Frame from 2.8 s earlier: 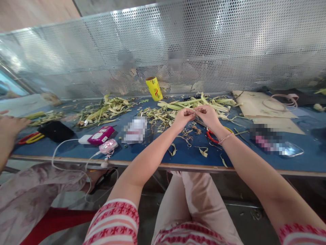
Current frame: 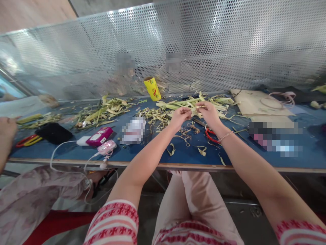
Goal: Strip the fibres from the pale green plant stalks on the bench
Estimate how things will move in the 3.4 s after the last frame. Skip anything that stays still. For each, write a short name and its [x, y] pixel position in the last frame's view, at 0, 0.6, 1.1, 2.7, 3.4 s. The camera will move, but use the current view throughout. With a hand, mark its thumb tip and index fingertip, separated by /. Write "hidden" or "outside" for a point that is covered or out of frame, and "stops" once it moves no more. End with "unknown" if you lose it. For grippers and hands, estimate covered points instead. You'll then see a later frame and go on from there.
left hand: [193, 111]/[190, 111] [191, 109]/[189, 109] [187, 107]/[186, 106] [196, 114]/[191, 113] [196, 115]/[193, 119]
right hand: [198, 109]/[196, 106] [197, 109]/[198, 106] [194, 109]/[190, 109] [196, 107]/[195, 111] [196, 112]/[194, 115]

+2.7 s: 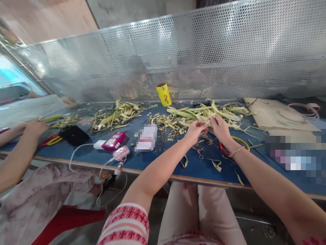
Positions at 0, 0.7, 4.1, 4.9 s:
pale green stalk piece: [208, 122] [208, 125] [202, 120] [200, 121]
left hand: [210, 124]/[204, 123] [211, 125]/[206, 129] [198, 114]/[200, 121] unknown
right hand: [210, 117]/[208, 120] [210, 122]/[207, 125] [205, 117]/[206, 121] [199, 120]/[201, 124]

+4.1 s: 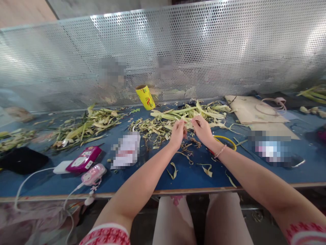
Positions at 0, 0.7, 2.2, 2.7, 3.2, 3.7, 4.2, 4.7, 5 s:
right hand: [191, 119]/[192, 123] [185, 123]/[188, 127] [190, 118]/[193, 121] [189, 119]/[193, 121] [190, 119]/[193, 121] [193, 114]/[196, 121] stops

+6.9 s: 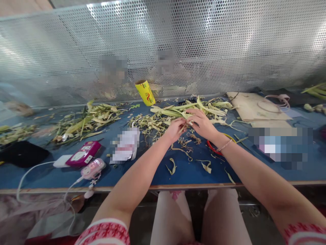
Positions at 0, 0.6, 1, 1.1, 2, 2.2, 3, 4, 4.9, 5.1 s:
right hand: [189, 122]/[186, 123] [186, 123]/[185, 125] [185, 125]/[185, 127] [185, 126]/[185, 127] [188, 120]/[189, 124] [189, 119]/[188, 122] [189, 119]/[188, 120] [192, 123]/[189, 118] [190, 116]/[195, 112] [190, 116]/[196, 116]

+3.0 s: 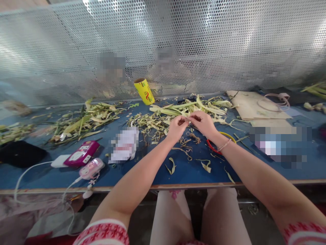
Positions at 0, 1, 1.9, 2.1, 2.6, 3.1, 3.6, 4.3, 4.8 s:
left hand: [188, 122]/[187, 123] [189, 119]/[185, 120] [187, 122]/[185, 124] [187, 125]/[185, 126] [188, 126]/[185, 128] [187, 120]/[186, 128] [185, 115]/[186, 124] [188, 117]/[187, 125] [189, 117]/[188, 124]
right hand: [188, 118]/[188, 119] [191, 122]/[189, 117] [190, 116]/[194, 111] [189, 115]/[195, 115] [188, 117]/[187, 122] [189, 117]/[186, 119] [188, 120]/[185, 121] [190, 118]/[187, 119] [191, 119]/[189, 118]

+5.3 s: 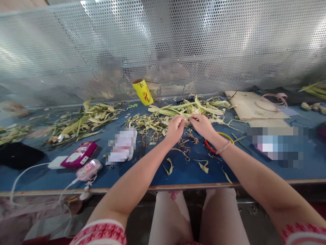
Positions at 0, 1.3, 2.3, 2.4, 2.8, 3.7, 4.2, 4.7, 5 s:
left hand: [187, 118]/[186, 124] [194, 126]/[189, 123] [188, 124]/[186, 121] [188, 124]/[187, 121] [191, 122]/[187, 120] stops
right hand: [189, 119]/[188, 123] [192, 117]/[184, 116] [194, 118]/[184, 118] [194, 118]/[184, 118] [194, 117]/[184, 118] [193, 118]/[185, 120] [193, 118]/[184, 115] [189, 114]/[190, 119] [187, 112]/[188, 120]

